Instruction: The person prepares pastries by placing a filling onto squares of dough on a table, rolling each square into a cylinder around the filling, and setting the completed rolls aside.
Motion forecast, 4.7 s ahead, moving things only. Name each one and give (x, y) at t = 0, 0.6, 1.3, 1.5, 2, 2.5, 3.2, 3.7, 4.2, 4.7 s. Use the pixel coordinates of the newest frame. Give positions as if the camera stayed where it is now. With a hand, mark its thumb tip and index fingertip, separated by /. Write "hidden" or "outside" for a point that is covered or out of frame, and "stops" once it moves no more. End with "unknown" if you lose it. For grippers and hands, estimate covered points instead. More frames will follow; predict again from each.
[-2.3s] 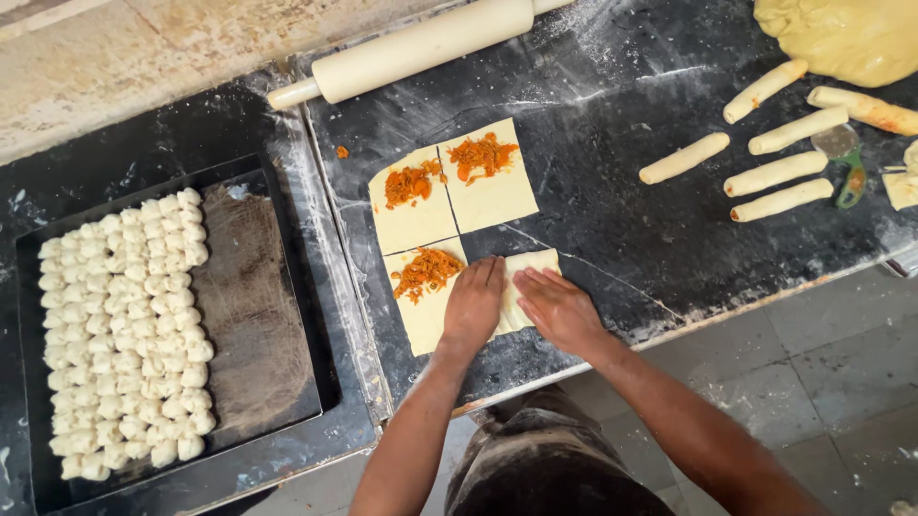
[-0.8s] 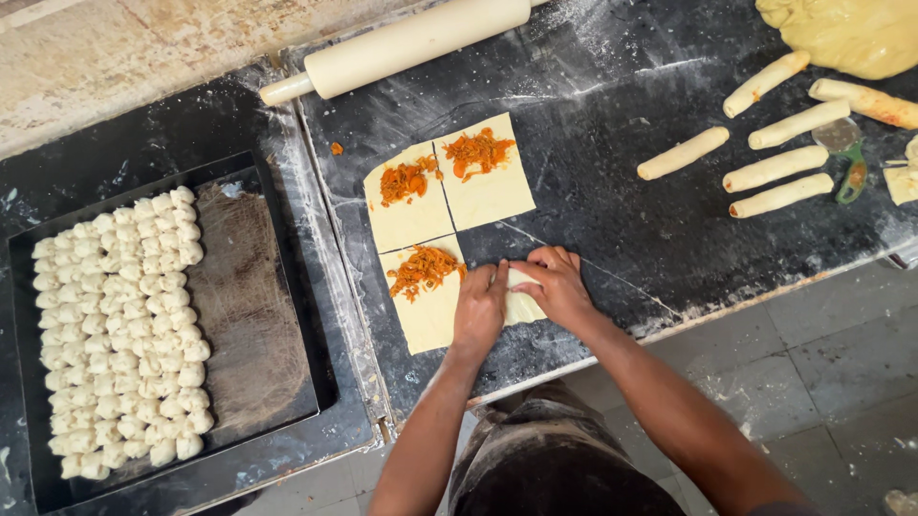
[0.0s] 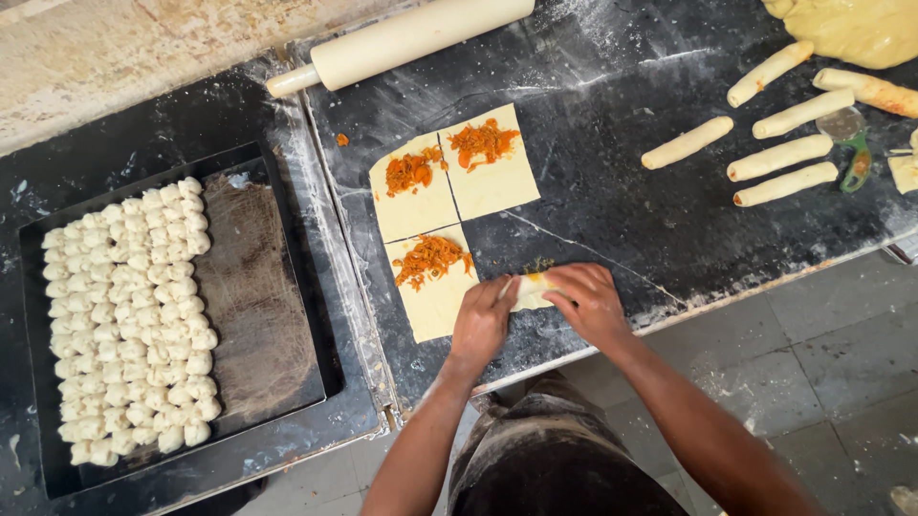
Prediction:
dough square with orange filling: (528, 292) (525, 294) (559, 296) (567, 282) (579, 299) (586, 316) (602, 298) (670, 231) (688, 188) (688, 188)
left hand: (509, 301)/(515, 275) (515, 302)/(515, 276) (539, 303)/(540, 283) (542, 297)/(551, 270) (555, 313)/(566, 285) (561, 340)/(571, 306) (590, 309)/(589, 288) (644, 243)/(641, 228) (626, 223)/(601, 207) (627, 237)/(601, 220)
right hand: (544, 296)/(544, 272) (534, 299)/(531, 278) (571, 292)/(564, 272) (579, 288)/(575, 267) (578, 308)/(571, 284) (585, 336)/(580, 304) (605, 311)/(602, 288) (685, 234)/(674, 222) (855, 113)/(846, 98) outside

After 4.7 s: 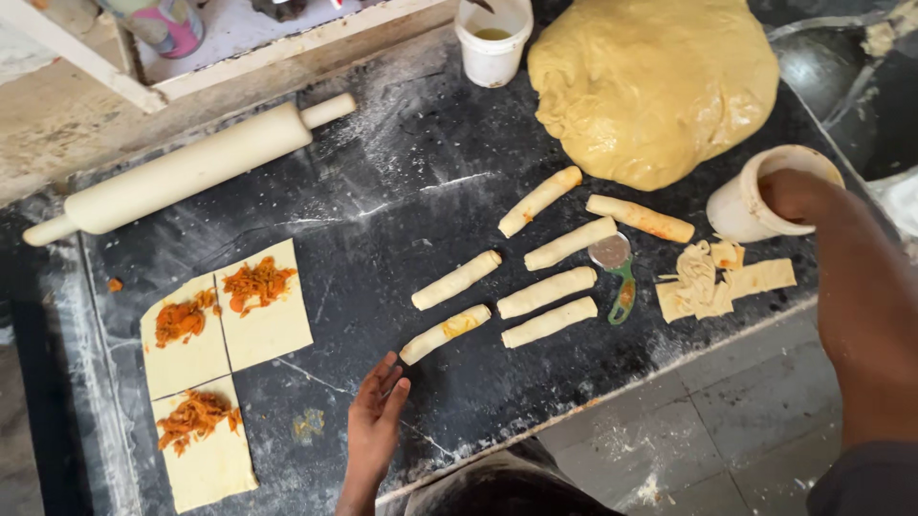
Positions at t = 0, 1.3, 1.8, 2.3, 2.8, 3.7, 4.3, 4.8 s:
dough square with orange filling: (264, 304) (264, 304) (286, 309) (278, 300) (337, 376) (301, 429) (291, 434) (291, 434)
left hand: (403, 386)/(391, 360) outside/(273, 499) outside/(265, 509) (281, 512)/(283, 492) (354, 447)/(321, 428) outside outside outside
right hand: (768, 193)/(770, 195) (261, 388)/(264, 334) (302, 361)/(294, 354) (310, 328)/(302, 326) (374, 408)/(364, 400) (350, 445)/(341, 440) (392, 503)/(391, 480) outside

